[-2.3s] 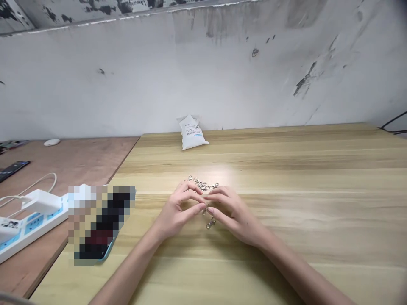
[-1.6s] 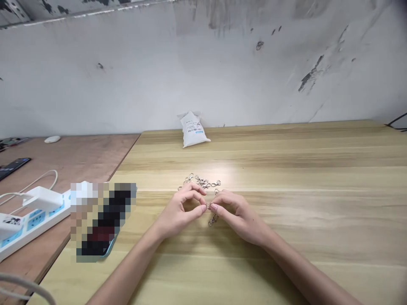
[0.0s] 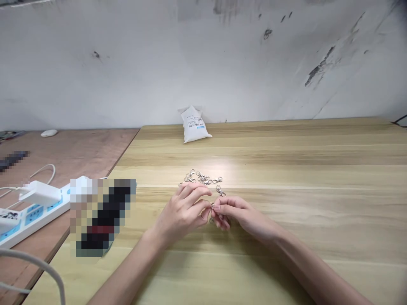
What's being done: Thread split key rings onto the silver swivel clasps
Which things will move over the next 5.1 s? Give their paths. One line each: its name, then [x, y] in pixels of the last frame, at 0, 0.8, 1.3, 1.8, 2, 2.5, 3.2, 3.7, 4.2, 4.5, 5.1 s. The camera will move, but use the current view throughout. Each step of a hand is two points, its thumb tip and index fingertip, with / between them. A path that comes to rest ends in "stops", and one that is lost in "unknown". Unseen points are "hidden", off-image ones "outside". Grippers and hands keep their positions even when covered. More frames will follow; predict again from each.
silver swivel clasp: [213, 207] [212, 205] [210, 208] [212, 213] [213, 214] [216, 216] hidden hidden hidden hidden hidden
split key ring: [211, 206] [210, 204] [207, 206] [202, 200] [203, 202] hidden hidden hidden hidden hidden [196, 221]
silver swivel clasp: [221, 192] [221, 192] [221, 192] [221, 192] [221, 192] [217, 192] [210, 203] [209, 204] [211, 206] [210, 204] [210, 203]
split key ring: hidden hidden hidden hidden hidden [215, 191] [211, 196] [208, 201] stops
left hand: [208, 204]/[212, 208] [206, 201]/[209, 205] [205, 203]/[207, 206] [195, 199]/[197, 204] [197, 200]/[199, 202] [204, 212]/[199, 216] [208, 203]/[211, 206] [208, 202]/[210, 205] [209, 203]/[211, 207] [208, 205]/[213, 209] [207, 199]/[205, 207]
right hand: [213, 206]/[218, 219] [213, 208]/[216, 217] [215, 210]/[208, 209] [215, 207]/[216, 213] [214, 215]/[216, 217] [220, 191]/[220, 194] [211, 198]/[207, 205] [210, 202]/[206, 200] [208, 204]/[209, 203] [209, 203]/[210, 205] [213, 204]/[206, 203]

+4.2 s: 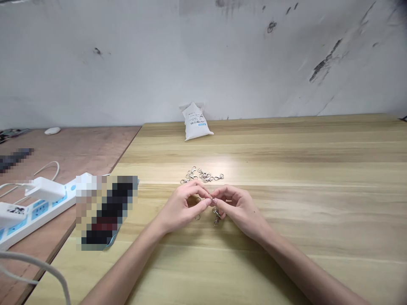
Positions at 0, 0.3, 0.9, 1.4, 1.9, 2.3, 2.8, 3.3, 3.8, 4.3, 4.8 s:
silver swivel clasp: [213, 201] [213, 199] [213, 197] [212, 199] [214, 199] [214, 200] [213, 204] [210, 191] [213, 199] [214, 194] [215, 190]
split key ring: [209, 197] [209, 197] [209, 196] [210, 198] [213, 199] [212, 200] [210, 200] [207, 190] [210, 194] [211, 191] [213, 189]
left hand: [211, 199]/[213, 203] [210, 201]/[215, 205] [209, 195]/[207, 203] [211, 197]/[209, 205] [209, 199]/[212, 201] [209, 200]/[212, 203] [206, 196]/[207, 201] [202, 191]/[205, 192] [204, 192]/[208, 193] [206, 197]/[210, 201] [208, 195]/[214, 188]
right hand: [210, 200]/[211, 199] [211, 200]/[212, 201] [215, 200]/[208, 199] [214, 203]/[211, 208] [213, 201]/[210, 207] [214, 204]/[213, 212] [214, 204]/[212, 208] [222, 199]/[209, 193] [211, 204]/[209, 200] [215, 205]/[206, 207] [221, 192]/[215, 190]

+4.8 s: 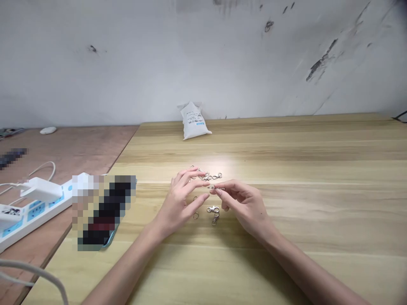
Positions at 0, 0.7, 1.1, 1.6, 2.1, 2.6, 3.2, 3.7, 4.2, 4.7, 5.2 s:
silver swivel clasp: [212, 189] [208, 206] [212, 211] [218, 211] hidden hidden hidden hidden hidden hidden hidden
split key ring: [210, 188] [195, 199] [194, 207] stops
silver swivel clasp: hidden [212, 178] [212, 178] [209, 177] [212, 192] [214, 195] [216, 200] [209, 196] [209, 196] [210, 188] [211, 196]
split key ring: hidden hidden hidden hidden [211, 196] [211, 194] [208, 193] [206, 193] [207, 194] [205, 190] [208, 194]
left hand: [205, 195]/[211, 187] [194, 194]/[195, 196] [199, 217]/[203, 205] [199, 184]/[206, 181] [210, 196]/[210, 200] [208, 193]/[210, 194] [204, 202]/[215, 201] [202, 191]/[208, 193] [203, 192]/[206, 195] [198, 192]/[200, 196] [205, 194]/[205, 201]
right hand: [218, 192]/[213, 190] [214, 201]/[210, 206] [215, 221]/[209, 212] [219, 200]/[219, 205] [217, 200]/[209, 180] [215, 194]/[216, 203] [216, 197]/[215, 207] [212, 200]/[208, 190] [209, 197]/[212, 210] [223, 180]/[220, 191] [213, 193]/[214, 201]

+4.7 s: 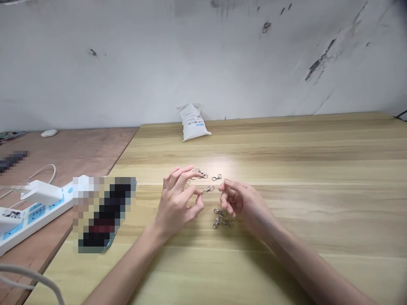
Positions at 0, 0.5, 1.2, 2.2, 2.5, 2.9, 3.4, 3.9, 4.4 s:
silver swivel clasp: [210, 189] [210, 197] [207, 195] [210, 198] [211, 204] [216, 213] [219, 211] hidden hidden
split key ring: [204, 191] [208, 196] [205, 196] [208, 199] [206, 201] [190, 210] stops
silver swivel clasp: [216, 178] [216, 178] [216, 178] [216, 178] [216, 178] [216, 178] [215, 182] [204, 184] [205, 188]
split key ring: [219, 176] [219, 176] [219, 176] [219, 176] [219, 176] [219, 176] [212, 180] [204, 184] [205, 188]
left hand: [198, 193]/[200, 198] [205, 195]/[205, 202] [201, 194]/[204, 199] [204, 196]/[210, 198] [205, 199]/[209, 202] [187, 203]/[189, 207] [193, 187]/[196, 191] [201, 187]/[205, 188] [202, 191]/[204, 192]
right hand: [223, 181]/[219, 192] [212, 195]/[214, 202] [210, 199]/[215, 216] [211, 200]/[212, 214] [217, 202]/[214, 208] [215, 201]/[218, 205] [219, 179]/[218, 183] [207, 182]/[202, 184] [208, 191]/[200, 192]

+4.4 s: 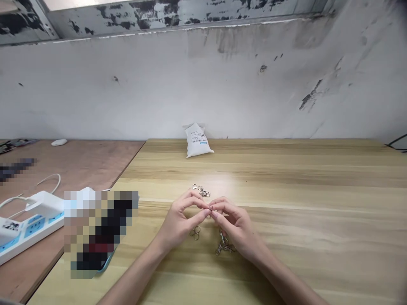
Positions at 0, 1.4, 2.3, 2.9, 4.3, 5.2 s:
silver swivel clasp: [211, 208] [213, 215] [210, 216] [212, 217] [208, 222] [217, 217]
split key ring: [210, 208] [210, 214] [207, 215] hidden [206, 220] [209, 213]
left hand: [207, 211]/[209, 212] [209, 211]/[208, 218] [209, 211]/[209, 217] [205, 210]/[203, 218] [208, 218]/[203, 227] [202, 212]/[206, 215]
right hand: [213, 212]/[205, 212] [220, 217]/[211, 217] [216, 222]/[204, 221] [217, 219]/[210, 222] [215, 227]/[207, 229] [217, 215]/[217, 210]

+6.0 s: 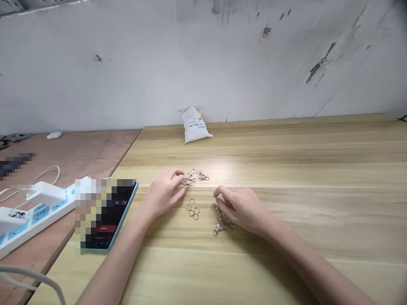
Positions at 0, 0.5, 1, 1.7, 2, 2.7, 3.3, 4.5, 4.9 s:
silver swivel clasp: [190, 182] [193, 185] [216, 202] [213, 196] [206, 214] [218, 205] hidden hidden hidden
split key ring: hidden hidden [208, 201] [207, 195] [202, 188] [190, 203] [190, 203] hidden hidden
silver swivel clasp with ring: hidden hidden hidden hidden hidden [193, 178] [192, 181] [209, 202] [204, 196]
left hand: [185, 186]/[190, 181] [192, 186]/[195, 188] [202, 199]/[207, 202] [202, 193]/[205, 197] [195, 189]/[198, 191] [187, 183]/[192, 178] [190, 184]/[195, 183] [205, 198]/[206, 202] [200, 192]/[203, 194]
right hand: [221, 200]/[217, 200] [219, 198]/[216, 201] [211, 207]/[212, 215] [214, 195]/[220, 206] [207, 211]/[205, 216] [215, 204]/[215, 208] [216, 201]/[215, 206] [210, 203]/[212, 209] [211, 200]/[206, 192]

